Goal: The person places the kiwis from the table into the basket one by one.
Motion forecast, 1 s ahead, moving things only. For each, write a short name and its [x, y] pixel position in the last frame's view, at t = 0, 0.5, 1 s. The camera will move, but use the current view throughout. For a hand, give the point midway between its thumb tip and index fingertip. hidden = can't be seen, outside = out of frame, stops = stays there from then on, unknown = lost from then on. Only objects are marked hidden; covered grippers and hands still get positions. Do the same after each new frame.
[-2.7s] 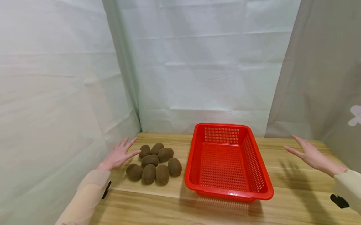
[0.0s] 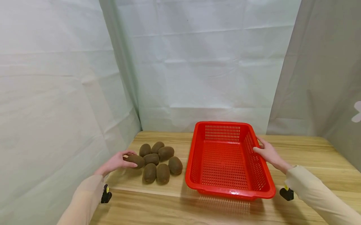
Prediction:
brown kiwi: [135, 162] [150, 150] [173, 142]
left hand: [130, 160] [144, 148] [168, 141]

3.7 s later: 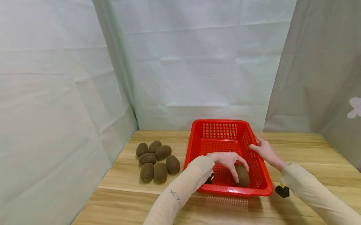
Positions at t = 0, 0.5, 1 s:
left hand: [238, 178] [239, 179] [239, 170]

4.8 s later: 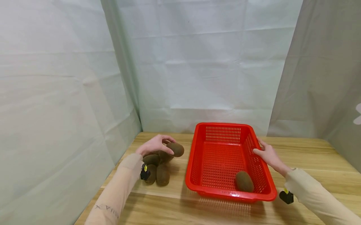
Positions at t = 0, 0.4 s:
brown kiwi: [175, 149] [183, 144]
left hand: [169, 148] [178, 142]

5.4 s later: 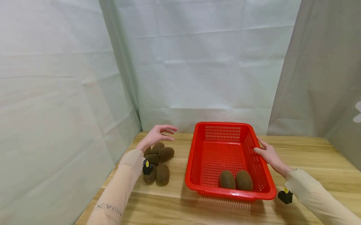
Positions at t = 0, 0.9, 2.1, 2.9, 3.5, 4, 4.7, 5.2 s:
brown kiwi: [147, 151] [147, 151] [145, 150] [144, 151] [140, 149] [145, 142] [168, 137] [188, 133]
left hand: [169, 135] [142, 142] [137, 150] [136, 151] [133, 148] [138, 141] [160, 135] [180, 132]

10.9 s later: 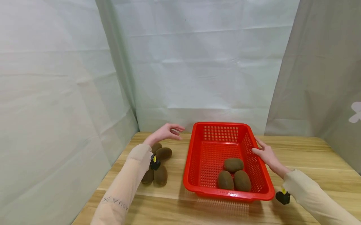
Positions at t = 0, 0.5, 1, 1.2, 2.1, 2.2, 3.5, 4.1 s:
brown kiwi: hidden [148, 161] [148, 161] [148, 161] [148, 161] [148, 160] [140, 163] [139, 157]
left hand: [177, 134] [164, 141] [152, 146] [146, 148] [137, 160] [137, 161] [131, 162] [129, 157]

